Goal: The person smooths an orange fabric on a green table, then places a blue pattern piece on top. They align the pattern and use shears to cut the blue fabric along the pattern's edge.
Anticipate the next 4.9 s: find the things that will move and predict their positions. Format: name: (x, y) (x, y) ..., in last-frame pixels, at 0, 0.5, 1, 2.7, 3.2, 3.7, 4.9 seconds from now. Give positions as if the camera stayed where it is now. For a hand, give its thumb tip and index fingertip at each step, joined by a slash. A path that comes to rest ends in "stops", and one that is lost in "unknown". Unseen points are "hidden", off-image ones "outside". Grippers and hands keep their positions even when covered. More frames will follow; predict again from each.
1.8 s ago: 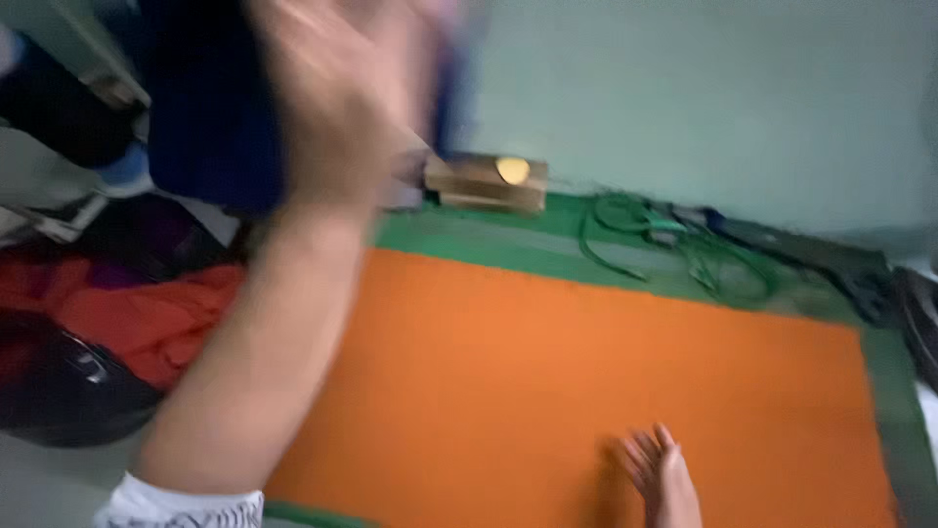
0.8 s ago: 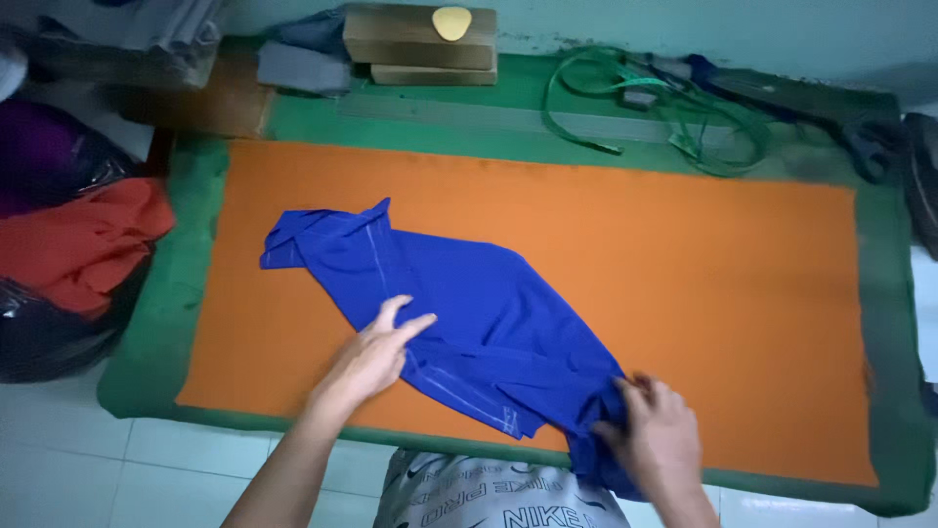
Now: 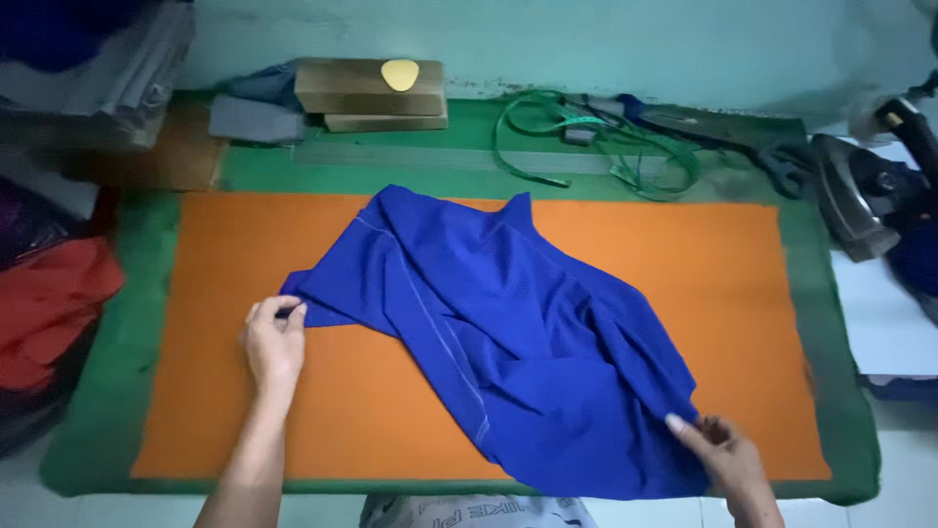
blue fabric piece with chalk marks: (506, 334) (522, 311) (525, 378) (496, 361) (513, 349) (530, 288) (502, 351)
left hand: (301, 314)/(299, 309) (394, 289)/(420, 266) (268, 311)/(258, 315) (176, 413)/(184, 423) (171, 269)/(166, 281) (176, 352)/(132, 343) (472, 290)/(471, 287)
right hand: (676, 429)/(695, 437) (763, 429)/(758, 395) (852, 367)/(847, 332) (812, 443)/(819, 428) (892, 325)/(890, 337) (887, 400)/(909, 402) (747, 276)/(762, 277)

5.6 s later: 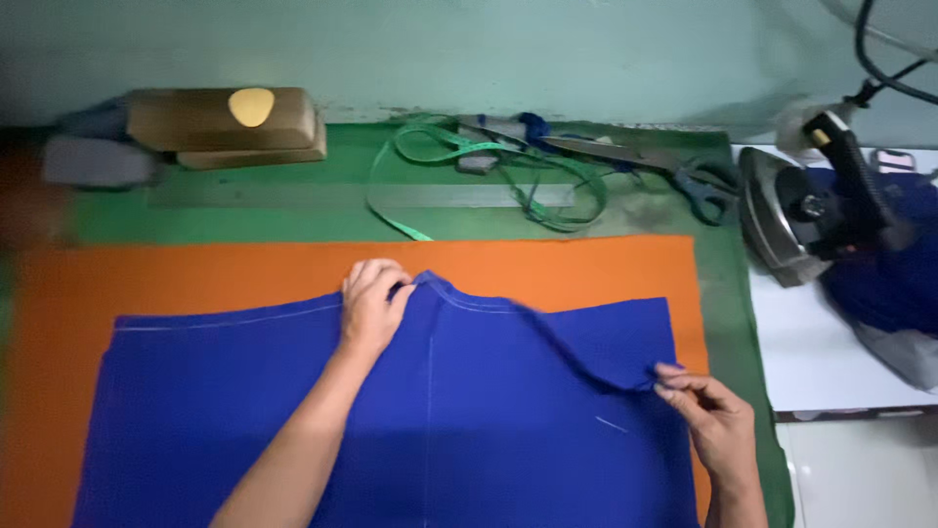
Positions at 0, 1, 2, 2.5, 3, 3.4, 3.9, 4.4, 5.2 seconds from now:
blue fabric piece with chalk marks: (403, 414) (409, 423) (407, 375) (423, 366) (423, 380) (435, 391) (448, 415) (433, 409) (421, 417)
left hand: (412, 296)/(410, 293) (419, 299)/(413, 285) (269, 363)/(253, 354) (133, 487)/(123, 495) (106, 488)/(86, 494) (114, 526)/(97, 514) (154, 392)/(140, 390) (144, 374)/(140, 382) (146, 384)/(126, 383)
right hand: (659, 398)/(666, 389) (656, 308)/(674, 302) (711, 415)/(709, 423) (689, 452)/(702, 459) (703, 464)/(714, 475) unknown

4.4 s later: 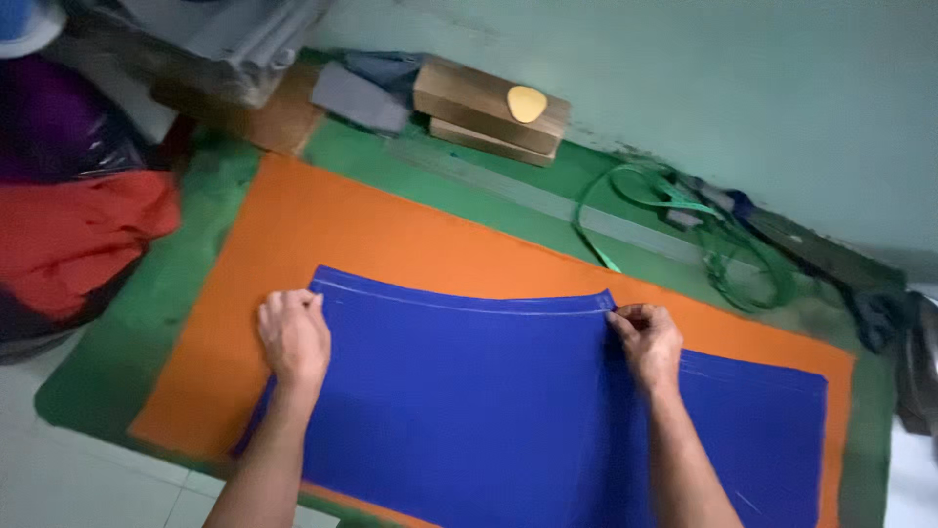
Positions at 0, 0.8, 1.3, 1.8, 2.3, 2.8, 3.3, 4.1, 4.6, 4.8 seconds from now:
blue fabric piece with chalk marks: (557, 433) (550, 437) (554, 439) (561, 432) (562, 435) (551, 427) (536, 417) (543, 409) (550, 417) (556, 426)
left hand: (317, 303)/(311, 309) (314, 313)/(303, 306) (309, 305)/(295, 284) (328, 301)/(310, 281) (326, 290)/(310, 277) (337, 296)/(302, 265) (283, 369)/(261, 370) (543, 444)/(535, 392) outside outside
right hand: (610, 324)/(622, 323) (606, 324)/(615, 325) (604, 320)/(617, 311) (600, 329)/(613, 329) (619, 323)/(624, 331) (591, 356)/(619, 329) (599, 381)/(645, 349) outside outside outside

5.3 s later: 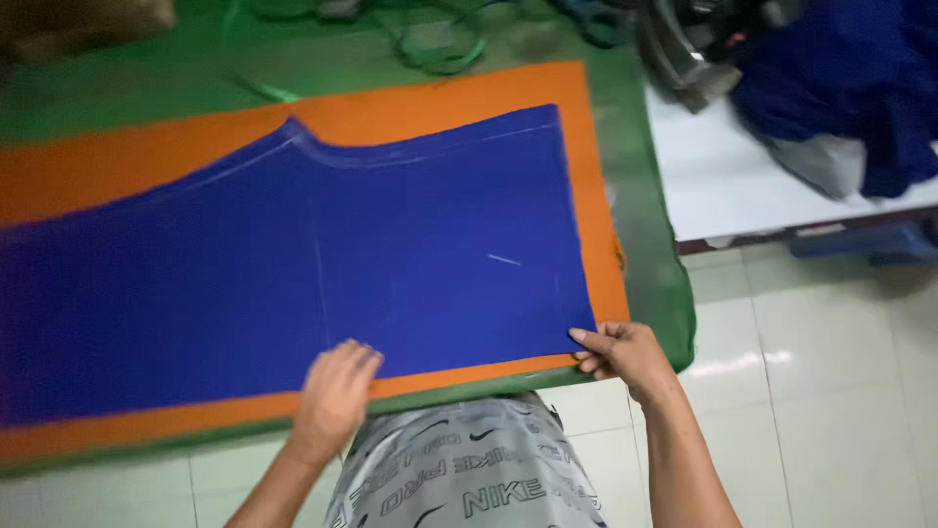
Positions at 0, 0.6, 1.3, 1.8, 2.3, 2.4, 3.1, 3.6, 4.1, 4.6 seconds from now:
blue fabric piece with chalk marks: (293, 271) (297, 284) (315, 288) (365, 285) (347, 284) (342, 289) (328, 286) (284, 302) stops
left hand: (362, 393)/(376, 363) (305, 400)/(311, 382) (132, 442)/(132, 416) (78, 386)/(48, 399) (58, 409)/(46, 419) (55, 421)/(40, 425) (48, 426)/(39, 436) (101, 378)/(60, 337) (45, 336)/outside (430, 260)/(424, 209)
right hand: (574, 337)/(590, 355) (593, 341)/(603, 354) (520, 308)/(540, 279) (359, 331)/(376, 280) (341, 340)/(359, 285) (330, 352)/(339, 296) (316, 364)/(321, 303) (321, 328)/(359, 270) (367, 321)/(412, 273) (538, 315)/(586, 294)

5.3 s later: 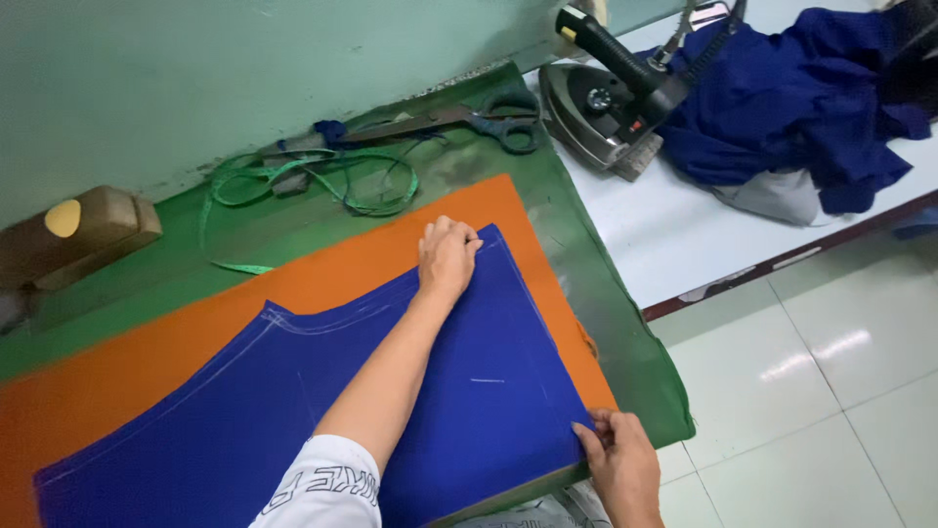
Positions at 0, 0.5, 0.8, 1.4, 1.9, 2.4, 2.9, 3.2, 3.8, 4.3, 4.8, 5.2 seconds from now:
blue fabric piece with chalk marks: (300, 433) (295, 435) (290, 431) (284, 423) (290, 426) (295, 457) (295, 457) (306, 455) (284, 449) (273, 462) (273, 462) (296, 447)
left hand: (481, 249)/(474, 249) (483, 250)/(470, 238) (480, 255)/(475, 247) (482, 261)/(488, 224) (503, 288)/(490, 235) (366, 411)/(354, 386) (275, 365)/(266, 353) (291, 324)/(283, 317) (274, 336)/(264, 317) (306, 373)/(279, 341) outside outside
right hand: (578, 433)/(592, 424) (582, 440)/(597, 437) (576, 444)/(594, 461) (581, 446)/(624, 476) (601, 439)/(618, 455) (443, 412)/(454, 356) (401, 396)/(413, 340) (334, 396)/(343, 342) (336, 395)/(335, 338) (333, 392)/(334, 336) outside outside

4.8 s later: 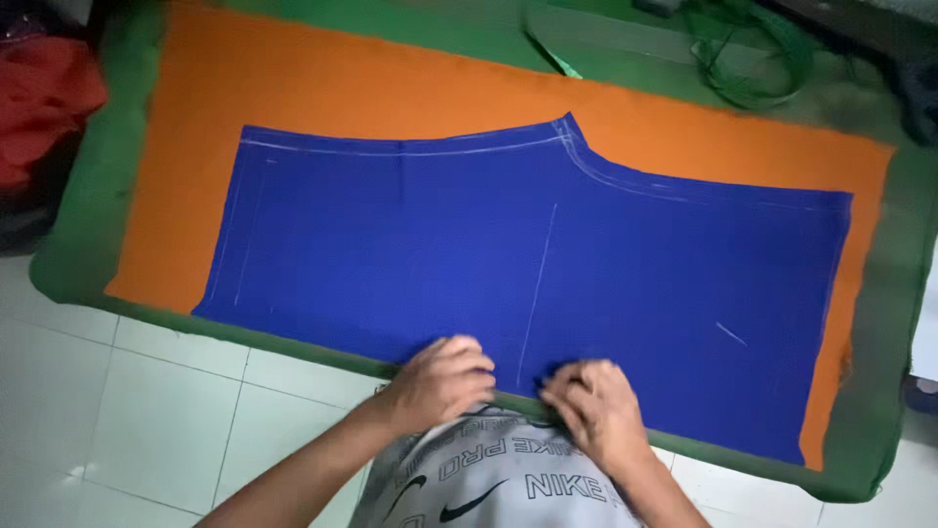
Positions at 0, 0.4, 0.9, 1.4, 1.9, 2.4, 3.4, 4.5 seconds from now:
blue fabric piece with chalk marks: (513, 271) (510, 270) (524, 268) (524, 268) (524, 268) (524, 268) (521, 256) (465, 264)
left hand: (495, 391)/(495, 381) (459, 386)/(459, 386) (271, 342)/(273, 332) (209, 296)/(203, 290) (288, 234)/(279, 222) (285, 160)/(280, 123) (278, 145)/(266, 148) (235, 317)/(220, 298)
right hand: (548, 396)/(549, 382) (518, 406)/(509, 393) (364, 368)/(359, 353) (286, 357)/(282, 321) (337, 183)/(353, 182) (375, 176)/(404, 136) (381, 164)/(399, 152) (266, 340)/(264, 331)

